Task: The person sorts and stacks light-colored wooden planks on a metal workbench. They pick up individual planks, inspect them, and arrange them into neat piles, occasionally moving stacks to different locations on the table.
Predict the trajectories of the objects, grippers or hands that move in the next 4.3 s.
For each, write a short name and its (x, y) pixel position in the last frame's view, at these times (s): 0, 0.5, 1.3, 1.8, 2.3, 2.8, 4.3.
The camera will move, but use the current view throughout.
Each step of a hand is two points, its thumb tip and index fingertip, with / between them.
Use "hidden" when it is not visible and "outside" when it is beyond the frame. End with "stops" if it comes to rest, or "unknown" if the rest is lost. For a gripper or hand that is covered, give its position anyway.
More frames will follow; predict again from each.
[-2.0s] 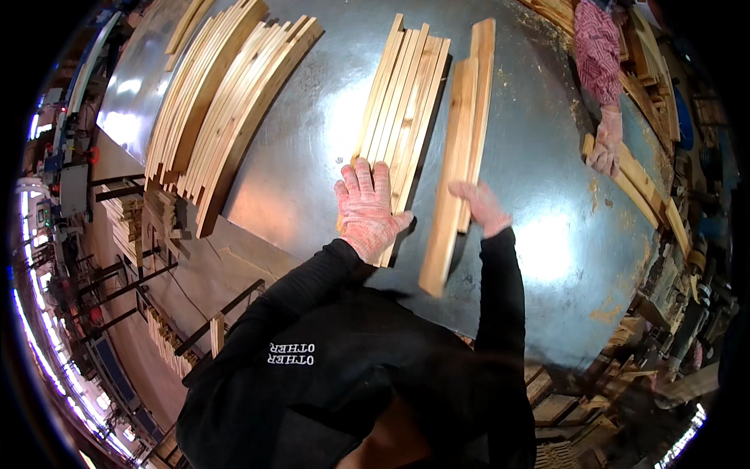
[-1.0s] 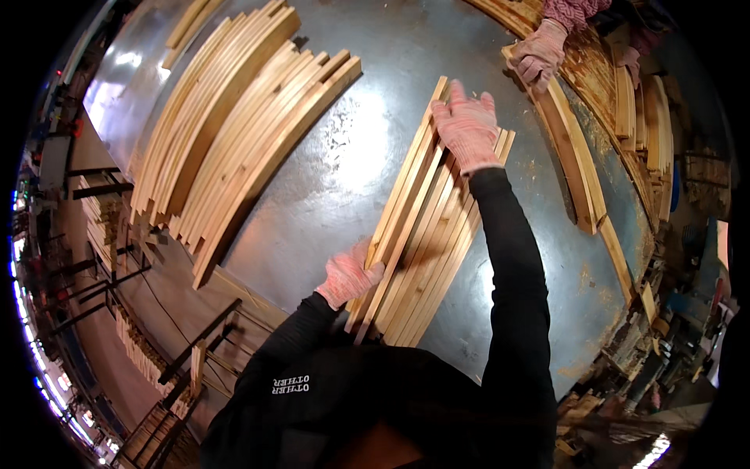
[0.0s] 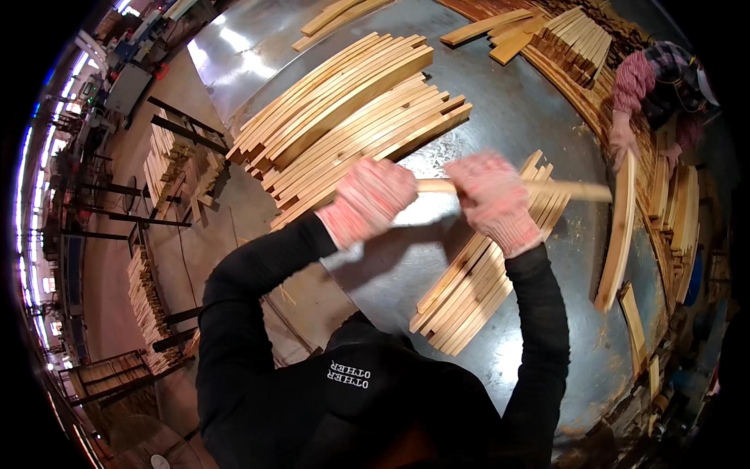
bundle of light wooden planks: (486, 264) (486, 264) (514, 209) (521, 170) (423, 202) (425, 190) hidden
light wooden plank: (469, 188) (514, 271) hidden hidden hidden hidden hidden
left hand: (401, 194)/(394, 180) (390, 196)/(373, 159) (520, 181)/(512, 153) (499, 165)/(501, 155) (376, 226)/(371, 213) (407, 253)/(407, 214) (547, 335)/(542, 314)
right hand: (473, 185)/(457, 159) (504, 297)/(502, 290) (520, 203)/(550, 197) (530, 212)/(526, 191) (379, 267)/(419, 248) (379, 259)/(384, 233) (596, 332)/(609, 322)

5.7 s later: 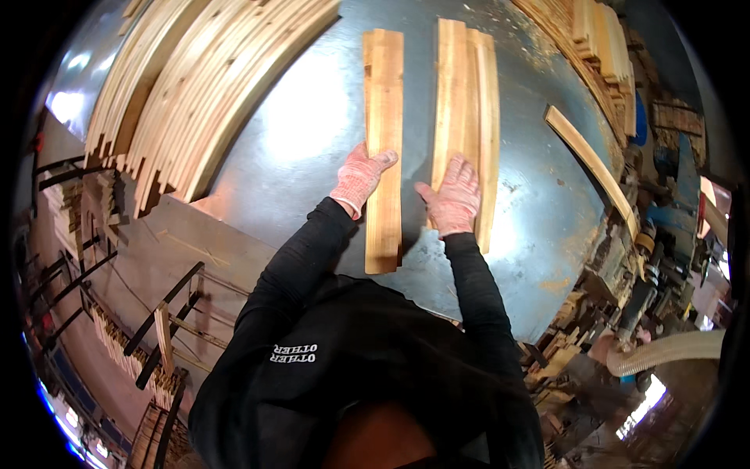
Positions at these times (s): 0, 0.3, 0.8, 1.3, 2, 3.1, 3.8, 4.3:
pair of light wooden planks: (383, 152) (350, 134) (354, 127) (354, 118) stops
light wooden plank: (451, 123) (422, 138) (415, 142) (519, 254) (521, 252) (520, 256) (531, 179) (334, 121)
light wooden plank: hidden hidden hidden hidden (425, 119) (450, 138) (428, 138) (435, 145)
light wooden plank: hidden (489, 142) (489, 142) (489, 142) (508, 154) (535, 245) hidden hidden
left hand: (399, 151)/(374, 144) (357, 163)/(331, 123) (349, 169)/(326, 128) (430, 179)/(428, 146) (424, 164)/(426, 151) (447, 183)/(438, 149) (404, 198)/(383, 179) (300, 86)/(325, 66)
right hand: (424, 183)/(461, 155) (409, 197)/(408, 174) (402, 212)/(395, 182) (477, 258)/(513, 255) (461, 211)/(499, 198) (459, 279)/(499, 284) (485, 253)/(509, 215) (448, 269)/(440, 191)

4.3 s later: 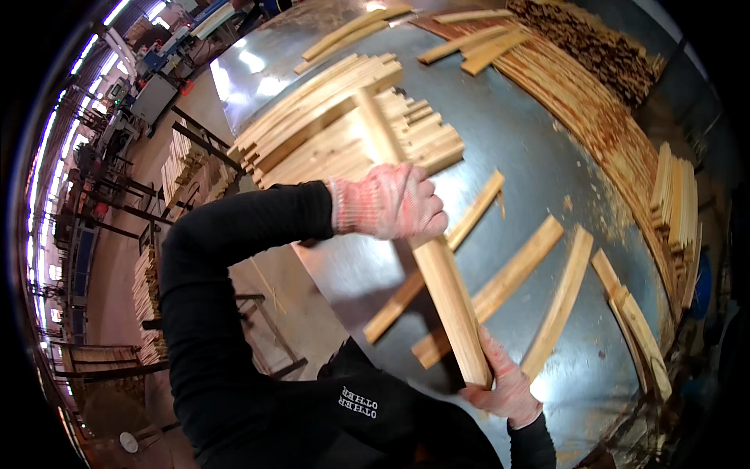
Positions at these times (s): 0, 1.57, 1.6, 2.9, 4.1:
pair of light wooden planks: (451, 238) (408, 205) (404, 201) hidden hidden
light wooden plank: (495, 291) (465, 253) (466, 254) (475, 195) (603, 222)
left hand: (416, 211)/(437, 205) (379, 237)/(373, 200) (373, 232)/(369, 194) (451, 236)/(460, 242) (591, 238)/(589, 231)
right hand: (466, 391)/(485, 327) (432, 288)/(467, 282) (444, 296)/(480, 292) (478, 238)/(493, 225) (602, 329)/(617, 352)

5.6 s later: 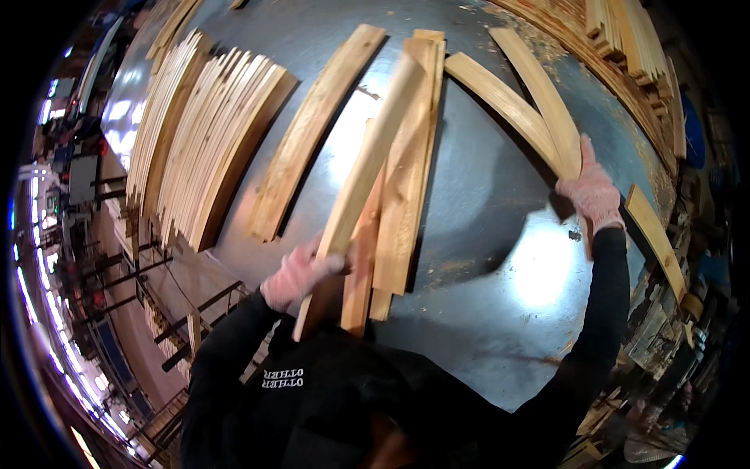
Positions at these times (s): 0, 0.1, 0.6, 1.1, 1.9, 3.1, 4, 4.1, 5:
light wooden plank: (308, 129) (308, 129) (308, 129) (308, 129) (308, 129) (320, 122) (287, 154) (300, 169) hidden
light wooden plank: (357, 188) (342, 197) (374, 168) (353, 174) (116, 53) hidden hidden hidden hidden
pair of light wooden planks: (557, 123) (555, 149) (455, 170) (425, 159) (425, 159) (447, 152) (443, 166) stops
light wooden plank: hidden hidden hidden hidden hidden (378, 218) (386, 193) (339, 171) hidden
left hand: (339, 262)/(346, 239) (316, 200)/(362, 202) (363, 177)/(375, 170) (367, 212)/(375, 190) (136, 88)/(135, 74) (289, 207)/(279, 164) (263, 205)/(270, 190) (279, 224)/(285, 206) (287, 229)/(269, 192)
right hand: (565, 185)/(587, 138) (546, 203)/(573, 159) (423, 207)/(428, 187) (337, 265)/(358, 218) (202, 106)/(234, 80) (446, 202)/(480, 196) (334, 222)/(362, 202) (307, 205)/(334, 187) (287, 237)/(303, 209)

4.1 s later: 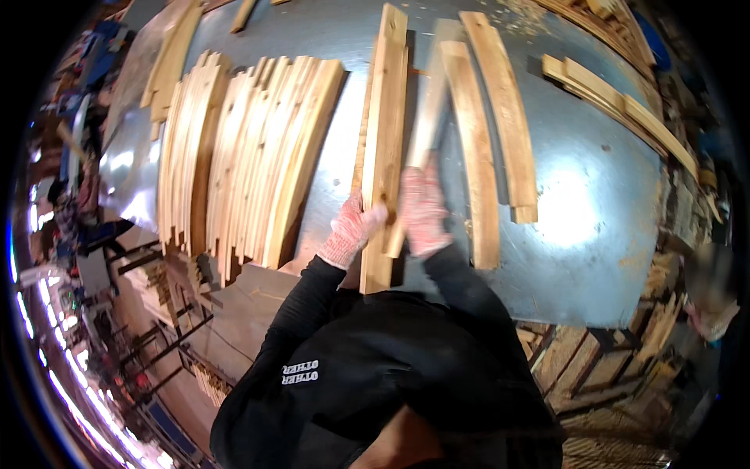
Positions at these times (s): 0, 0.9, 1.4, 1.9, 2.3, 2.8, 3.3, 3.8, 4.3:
pair of light wooden planks: (509, 115) (509, 115) (509, 115) (509, 115) (420, 152) (396, 163) hidden hidden hidden
bundle of light wooden planks: hidden (374, 154) (380, 150) (385, 149) (396, 150) (394, 168) (374, 177) (324, 176) (324, 173)
left hand: (383, 205)/(378, 189) (381, 214)/(346, 187) (394, 225)/(347, 189) (400, 222)/(354, 185) (411, 220)/(356, 189) (369, 204)/(385, 191) (343, 224)/(344, 229) (206, 185)/(165, 181) (207, 190)/(176, 182)
right hand: (406, 180)/(422, 159) (381, 224)/(387, 194) (415, 172)/(446, 141) (436, 193)/(453, 165) (407, 225)/(422, 193) (446, 179)/(428, 177) (372, 192)/(405, 168) (338, 193)/(367, 147) (340, 189)/(353, 161)

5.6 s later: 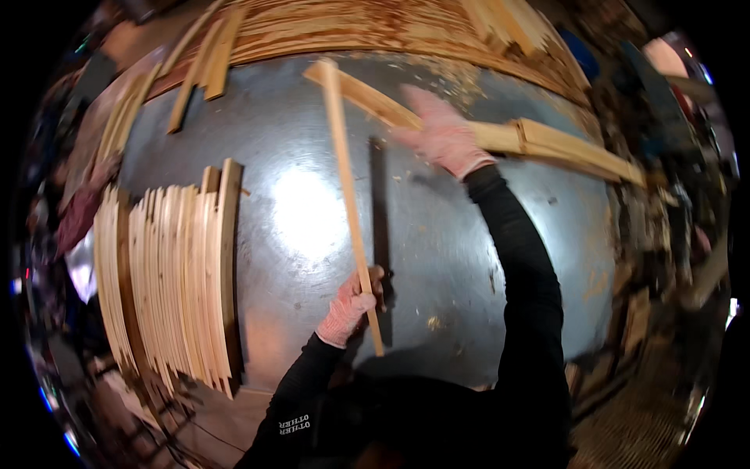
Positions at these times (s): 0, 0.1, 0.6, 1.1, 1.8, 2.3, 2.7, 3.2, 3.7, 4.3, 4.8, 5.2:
light wooden plank: (350, 205) (345, 234) (342, 244) (351, 257) (328, 255) (312, 257) (307, 261) (303, 253) stops
light wooden plank: hidden hidden hidden (409, 134) (381, 202) (383, 202) (369, 204) (334, 259) hidden hidden hidden hidden
light wooden plank: hidden hidden hidden (407, 122) (403, 173) (410, 174) (410, 174) (391, 219) (342, 265) hidden hidden hidden
pair of light wooden planks: hidden hidden hidden hidden hidden hidden hidden hidden (408, 265) (270, 161) (141, 146) (134, 140)
small stack of wooden planks: hidden hidden (512, 136) (499, 170) (538, 256) stops
left hand: (374, 296)/(382, 273) (372, 297)/(369, 284) (370, 277)/(364, 269) (383, 289)/(379, 282) (348, 302)/(330, 299) (327, 320)/(303, 299) (326, 316)/(302, 296) (357, 306)/(316, 282) (419, 317)/(412, 302) (328, 317)/(289, 303) (160, 185)/(159, 167) (150, 164)/(145, 170)
right hand: (398, 126)/(423, 85) (413, 154)/(426, 111) (424, 236)/(428, 196) (490, 131)/(485, 129) (414, 262)/(438, 223) (398, 266)/(410, 232) (395, 279)/(400, 261) (401, 299)/(404, 275) (493, 306)/(529, 282) (258, 237)/(284, 170) (335, 191)/(346, 169) (425, 167)/(419, 114)

